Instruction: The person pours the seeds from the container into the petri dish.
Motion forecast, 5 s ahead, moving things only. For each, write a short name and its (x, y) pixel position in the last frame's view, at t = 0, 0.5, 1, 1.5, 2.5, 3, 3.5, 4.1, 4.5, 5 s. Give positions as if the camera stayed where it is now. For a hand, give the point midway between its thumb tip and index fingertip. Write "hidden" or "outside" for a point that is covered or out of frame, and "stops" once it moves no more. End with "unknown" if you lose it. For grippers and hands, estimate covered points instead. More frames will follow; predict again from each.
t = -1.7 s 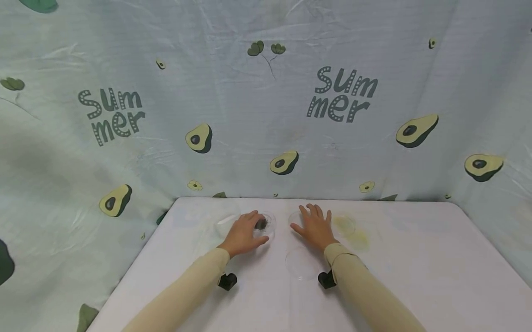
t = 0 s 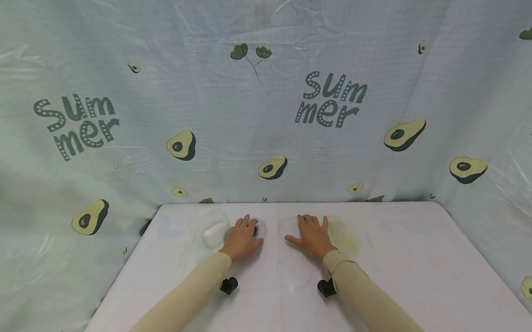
clear plastic seed container: (215, 231) (215, 231) (215, 231) (215, 231) (215, 231) (215, 231) (215, 231) (215, 227) (217, 223) (224, 218)
left hand: (256, 230) (249, 220) (230, 218) (222, 219) (208, 222) (208, 223) (208, 225) (207, 223) (210, 221) (216, 219)

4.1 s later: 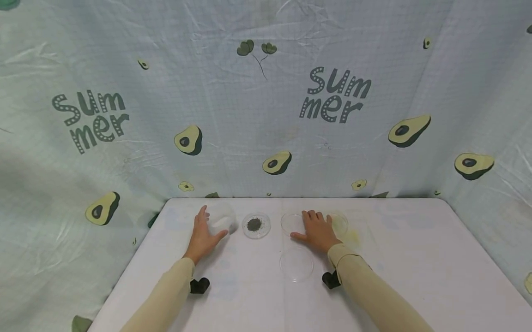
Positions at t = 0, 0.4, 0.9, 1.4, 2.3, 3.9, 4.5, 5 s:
clear plastic seed container: (220, 221) (222, 218) (229, 213) (243, 210) (257, 209) (273, 213) (280, 215) (282, 216)
left hand: (212, 217) (215, 215) (221, 213) (235, 210) (248, 208) (263, 209) (270, 209) (273, 211)

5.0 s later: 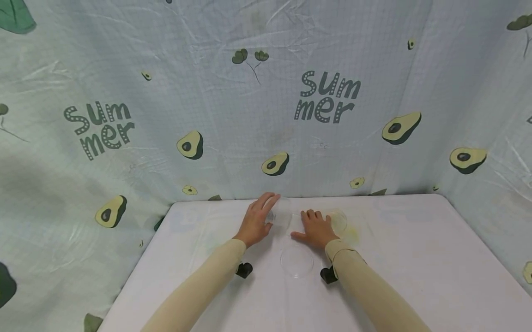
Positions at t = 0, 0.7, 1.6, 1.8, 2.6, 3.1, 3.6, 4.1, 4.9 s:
left hand: (273, 210) (275, 211) (278, 209) (278, 208) (281, 208) (283, 209) (284, 210) (278, 207) (266, 206)

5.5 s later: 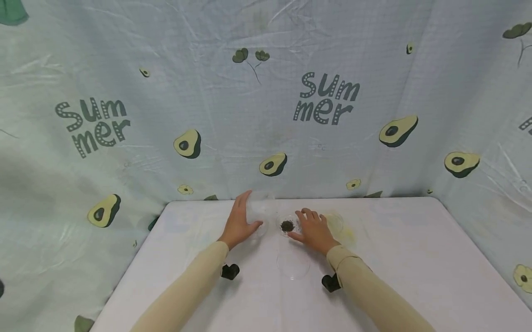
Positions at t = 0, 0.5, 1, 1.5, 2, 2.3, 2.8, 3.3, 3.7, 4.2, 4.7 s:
clear plastic seed container: (261, 208) (250, 211) (229, 217) (218, 229) (216, 235) stops
clear round petri dish lid: (293, 264) (293, 264) (293, 264) (293, 264) (293, 264) (293, 264) (295, 260) (294, 255) (295, 248) (296, 237) (296, 233)
left hand: (253, 206) (243, 209) (224, 215) (211, 226) (207, 233) (207, 233) (210, 229) (214, 226) (218, 223) (229, 218) (246, 218)
right hand: (289, 223) (287, 227) (290, 233) (285, 244) (283, 258) (285, 263) (286, 260) (286, 253) (287, 246) (289, 238) (290, 235)

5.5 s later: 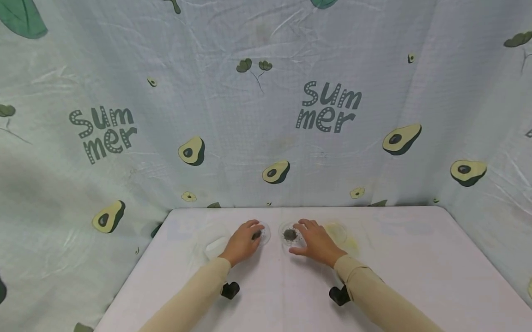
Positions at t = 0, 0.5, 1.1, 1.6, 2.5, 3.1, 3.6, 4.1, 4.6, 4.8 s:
left hand: (259, 233) (262, 233) (264, 234) (264, 235) (263, 232) (255, 228) (244, 226) (237, 227) (228, 230) (225, 231)
right hand: (288, 238) (287, 235) (286, 234) (285, 233) (289, 231) (298, 229) (305, 228) (311, 228) (318, 231) (322, 231)

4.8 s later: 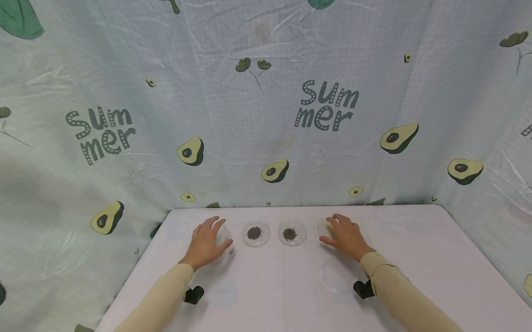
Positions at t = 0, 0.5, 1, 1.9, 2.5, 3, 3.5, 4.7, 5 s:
clear plastic seed container: (219, 240) (219, 240) (217, 240) (219, 237) (232, 227) (245, 224) (257, 219) (280, 215) (286, 215)
left hand: (225, 230) (221, 232) (214, 235) (212, 234) (227, 224) (239, 222) (252, 220) (274, 214) (280, 214)
right hand: (321, 229) (327, 230) (330, 229) (330, 233) stops

